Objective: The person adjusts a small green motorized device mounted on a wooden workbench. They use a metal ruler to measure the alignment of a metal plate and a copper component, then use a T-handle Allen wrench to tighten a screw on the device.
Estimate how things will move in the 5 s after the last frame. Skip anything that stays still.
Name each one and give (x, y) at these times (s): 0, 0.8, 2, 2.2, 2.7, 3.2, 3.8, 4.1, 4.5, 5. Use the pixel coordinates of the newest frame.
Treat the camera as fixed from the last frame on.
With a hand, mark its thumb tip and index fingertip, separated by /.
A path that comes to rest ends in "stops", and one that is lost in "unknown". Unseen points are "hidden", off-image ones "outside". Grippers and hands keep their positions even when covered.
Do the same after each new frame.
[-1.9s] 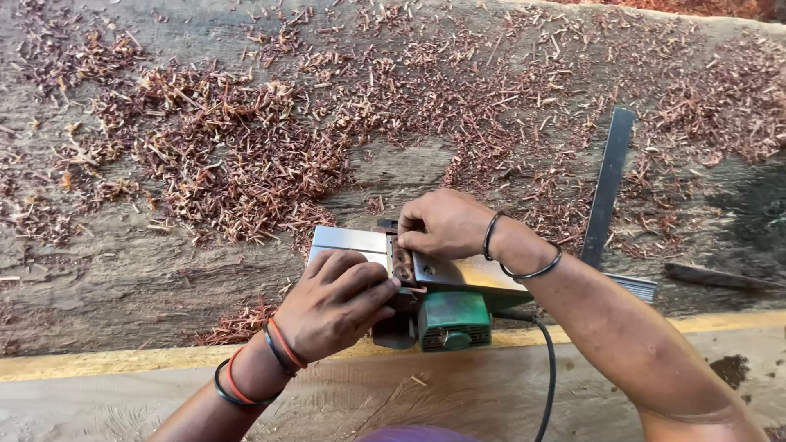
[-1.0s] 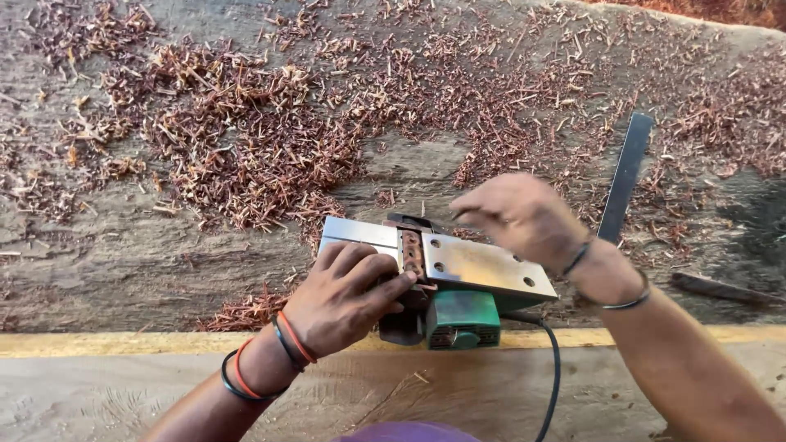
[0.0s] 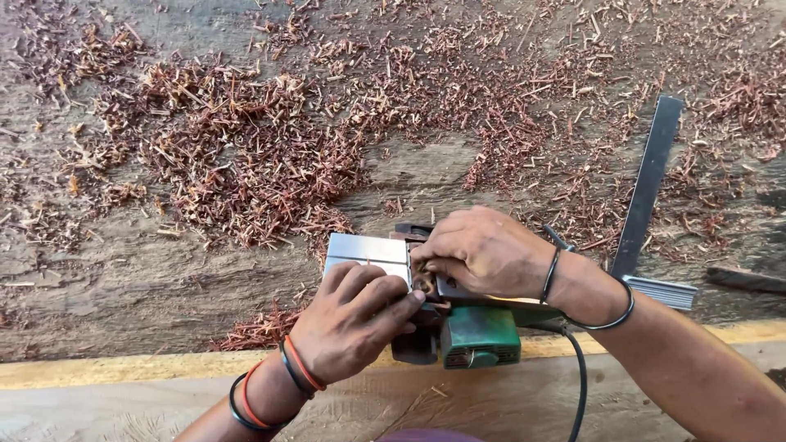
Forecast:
left hand: (404, 329)/(418, 295) (406, 331)/(419, 295) (407, 333)/(420, 297) (407, 334)/(420, 297) (406, 333)/(420, 295) (403, 329)/(403, 307) (393, 330)/(412, 306) (407, 341)/(409, 307) (398, 325)/(394, 281) (403, 313)/(405, 281)
right hand: (429, 270)/(416, 259) (415, 267)/(432, 260) (421, 255)/(430, 254) (415, 258)/(435, 261) (421, 262)/(425, 260) (440, 276)/(436, 259) (438, 258)/(431, 243) (436, 260)/(428, 244) (436, 308)/(415, 257) (436, 307)/(415, 260)

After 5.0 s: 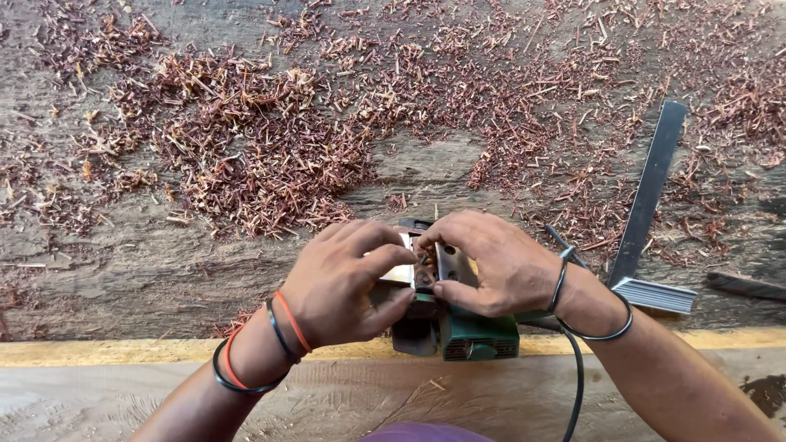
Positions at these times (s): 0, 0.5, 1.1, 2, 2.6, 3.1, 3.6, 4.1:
left hand: (409, 294)/(411, 263) (410, 282)/(404, 269) (401, 297)/(404, 281) (399, 304)/(394, 292) stops
right hand: (441, 291)/(421, 244) (435, 294)/(423, 242) (435, 291)/(427, 241) (417, 259)/(426, 248) stops

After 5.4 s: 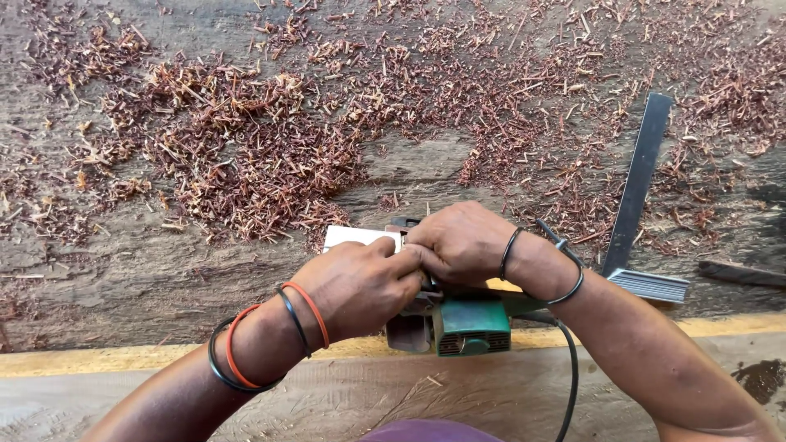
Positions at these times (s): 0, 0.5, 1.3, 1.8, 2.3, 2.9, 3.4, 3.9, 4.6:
left hand: (398, 297)/(394, 291) (395, 298)/(391, 291) (395, 295)/(391, 289) (396, 296)/(393, 288) (393, 296)/(391, 290) (373, 305)/(371, 265) (397, 307)/(391, 280) stops

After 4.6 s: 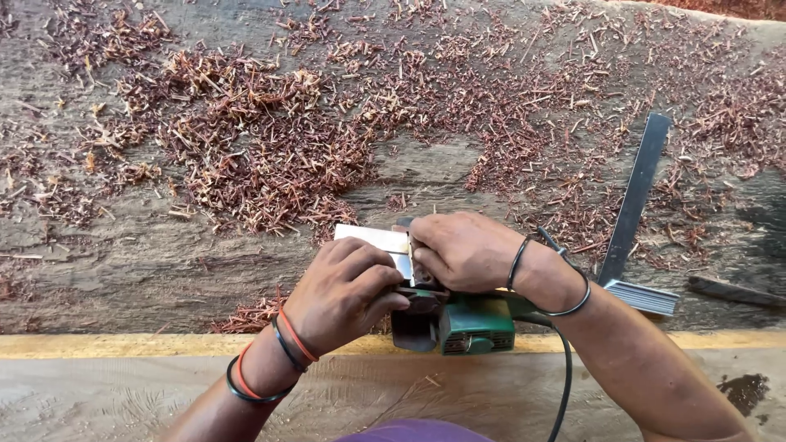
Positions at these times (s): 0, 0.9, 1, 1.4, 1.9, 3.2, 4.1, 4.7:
left hand: (405, 304)/(396, 282) (406, 307)/(396, 278) (406, 306)/(396, 277) (407, 307)/(396, 277) (407, 305)/(397, 275) (392, 305)/(418, 278) (403, 312)/(414, 289) (403, 318)/(417, 285)
right hand: (415, 255)/(423, 249) (417, 252)/(425, 246) (422, 259)/(420, 251) (421, 257)/(424, 250) (427, 259)/(432, 248) (427, 274)/(429, 263) (434, 290)/(422, 238) (433, 292)/(423, 239)

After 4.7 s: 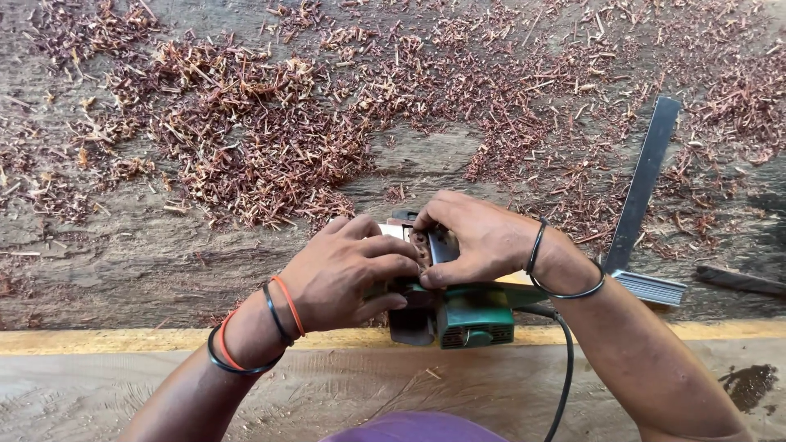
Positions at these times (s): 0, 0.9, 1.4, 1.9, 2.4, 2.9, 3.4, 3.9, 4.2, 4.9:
left hand: (400, 309)/(414, 276) (395, 310)/(410, 272) (396, 309)/(407, 264) (400, 306)/(409, 256) (397, 307)/(407, 255) (395, 309)/(407, 270) (391, 310)/(415, 277) (392, 311)/(413, 277) (392, 311)/(414, 279) (391, 311)/(408, 283)
right hand: (430, 283)/(421, 230) (432, 272)/(421, 228) (428, 272)/(422, 259) (424, 272)/(424, 261) (425, 273)/(419, 257) (428, 269)/(425, 255) (428, 269)/(429, 257) (427, 269)/(426, 259) stops

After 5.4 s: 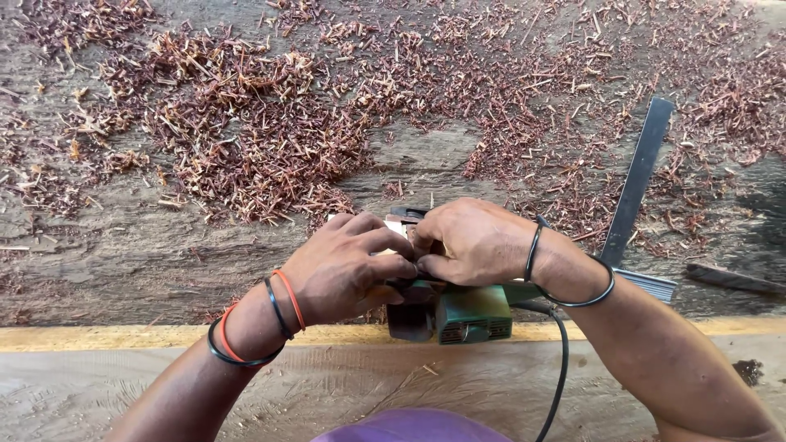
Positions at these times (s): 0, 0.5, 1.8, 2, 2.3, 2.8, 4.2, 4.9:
left hand: (394, 306)/(413, 279) (395, 305)/(416, 275) (399, 304)/(421, 273) (398, 305)/(415, 261) (396, 306)/(410, 258) (392, 302)/(410, 257) (390, 304)/(404, 264) (389, 297)/(422, 264)
right hand: (428, 265)/(425, 253) (433, 224)/(432, 216) (426, 227)/(433, 224) (425, 228)/(427, 222) (426, 227)/(421, 219) (423, 245)/(416, 238) (416, 244)/(425, 239) (606, 208)/(642, 209)

